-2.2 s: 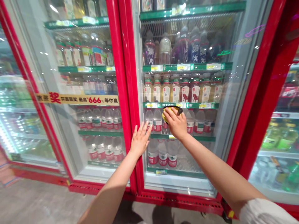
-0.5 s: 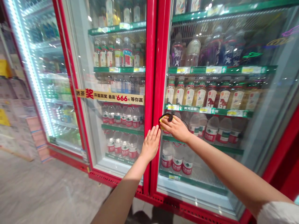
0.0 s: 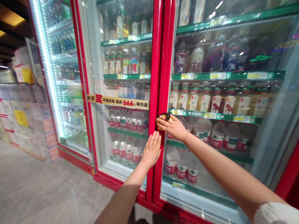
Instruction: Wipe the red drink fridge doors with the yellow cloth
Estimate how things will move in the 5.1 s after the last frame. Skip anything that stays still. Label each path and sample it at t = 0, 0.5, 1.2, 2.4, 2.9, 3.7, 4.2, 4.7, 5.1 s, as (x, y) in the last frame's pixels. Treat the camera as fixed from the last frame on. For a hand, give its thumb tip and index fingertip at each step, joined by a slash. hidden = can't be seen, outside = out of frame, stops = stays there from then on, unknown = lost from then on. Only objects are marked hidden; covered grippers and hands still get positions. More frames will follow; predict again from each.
yellow cloth with black trim: (165, 119) (165, 110) (174, 115) (176, 101) (203, 101) (219, 119) (238, 118) (257, 122) (285, 118)
left hand: (160, 149)/(161, 135) (160, 143)/(162, 129) (162, 144)/(164, 129) (169, 132)/(170, 118) (179, 128)/(181, 111) (193, 132)/(197, 114) (208, 134)/(215, 116) (219, 136)/(227, 118) (232, 137)/(243, 120)
right hand: (161, 129)/(156, 126) (166, 117)/(158, 110) (172, 124)/(166, 119) (175, 109)/(169, 102) (201, 111)/(194, 102) (216, 126)/(209, 116) (235, 125)/(229, 113) (255, 129)/(248, 116) (280, 125)/(276, 110)

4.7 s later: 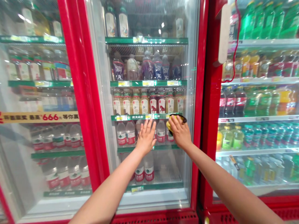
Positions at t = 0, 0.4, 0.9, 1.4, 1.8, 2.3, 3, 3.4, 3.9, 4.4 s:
yellow cloth with black trim: (175, 122) (188, 116) (194, 120) (193, 100) (189, 90) (179, 89) (156, 96) (155, 90) (146, 94) (127, 97)
left hand: (155, 138)/(156, 122) (163, 137)/(166, 122) (176, 136)/(179, 121) (178, 130)/(183, 115) (165, 125)/(168, 109) (153, 126)/(155, 110) (143, 129)/(146, 113) (135, 131)/(136, 115) (124, 131)/(125, 114) (110, 132)/(109, 115)
right hand: (174, 128)/(169, 118) (187, 122)/(183, 111) (194, 124)/(192, 113) (191, 104)/(191, 93) (186, 96)/(186, 86) (176, 95)/(177, 84) (157, 103)/(152, 95) (152, 98)/(149, 88) (143, 100)/(138, 92) (126, 104)/(119, 98)

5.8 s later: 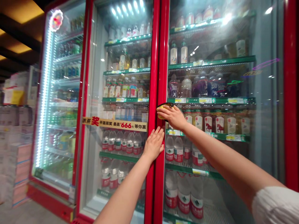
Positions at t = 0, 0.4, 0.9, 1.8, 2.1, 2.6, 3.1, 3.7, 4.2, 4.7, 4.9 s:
yellow cloth with black trim: (164, 110) (164, 113) (163, 112) (174, 105) (194, 96) (201, 99) (213, 98) (237, 109) (256, 105) (275, 102) (273, 100)
left hand: (162, 144)/(164, 133) (162, 144)/(164, 134) (161, 145)/(163, 133) (159, 143)/(164, 129) (159, 143)/(165, 128) (184, 134)/(184, 119) (207, 130)/(204, 112) (217, 130)/(214, 110) (230, 132)/(227, 108) stops
right hand: (165, 116)/(158, 113) (165, 119)/(157, 117) (164, 120)/(156, 118) (174, 112)/(168, 106) (189, 104)/(185, 95) (196, 109)/(194, 98) (209, 106)/(205, 97) (237, 117)/(227, 109) (254, 110)/(243, 101) (267, 110)/(262, 98) (265, 108)/(264, 96)

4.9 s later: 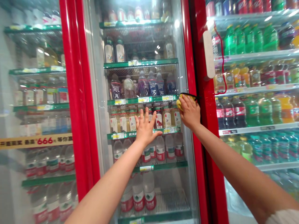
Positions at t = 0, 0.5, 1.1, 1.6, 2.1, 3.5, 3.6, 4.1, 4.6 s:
yellow cloth with black trim: (184, 101) (172, 115) (164, 115) (184, 123) (190, 116) (188, 101) (187, 93) (178, 96) (169, 93)
left hand: (161, 132)/(156, 112) (161, 132)/(156, 113) (154, 129)/(148, 109) (162, 129)/(163, 110) (162, 120)/(171, 105) (148, 123)/(158, 111) (145, 124)/(156, 112) (140, 125)/(147, 111) (130, 124)/(138, 111)
right hand: (180, 109)/(179, 99) (169, 121)/(165, 113) (161, 124)/(156, 114) (184, 127)/(173, 123) (193, 121)/(182, 115) (189, 107)/(175, 106) (188, 99)/(175, 96) (179, 102)/(166, 99) (170, 101)/(156, 95)

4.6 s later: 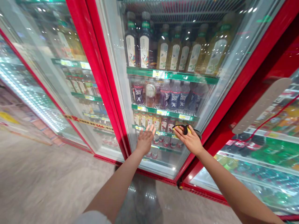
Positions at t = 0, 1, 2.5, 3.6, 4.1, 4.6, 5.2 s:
yellow cloth with black trim: (185, 131) (166, 127) (134, 125) (129, 121) (114, 97) (96, 49) (117, 108)
left hand: (149, 142)/(156, 129) (131, 135)/(139, 126) (113, 135)/(119, 123) (106, 133)/(114, 122) (103, 120)/(106, 106) (103, 103)/(104, 86) (108, 126)/(110, 113)
right hand: (182, 136)/(173, 131) (164, 133)/(155, 127) (131, 131)/(123, 125) (125, 128)/(117, 124) (113, 105)/(101, 101) (101, 64)/(84, 53) (117, 115)/(105, 109)

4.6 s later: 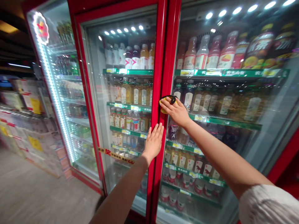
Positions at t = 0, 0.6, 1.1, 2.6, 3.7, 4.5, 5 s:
yellow cloth with black trim: (168, 103) (167, 144) (174, 170) (174, 144) (209, 156) stops
left hand: (159, 140)/(164, 126) (155, 163)/(159, 149) (153, 174)/(157, 160) (159, 161)/(164, 147) (175, 163)/(182, 149) (188, 163)/(192, 150) (187, 162)/(190, 149)
right hand: (168, 111)/(159, 105) (166, 151)/(157, 146) (171, 175)/(165, 175) (173, 153)/(167, 145) (205, 161)/(202, 148) (204, 164)/(197, 154) (203, 163)/(196, 152)

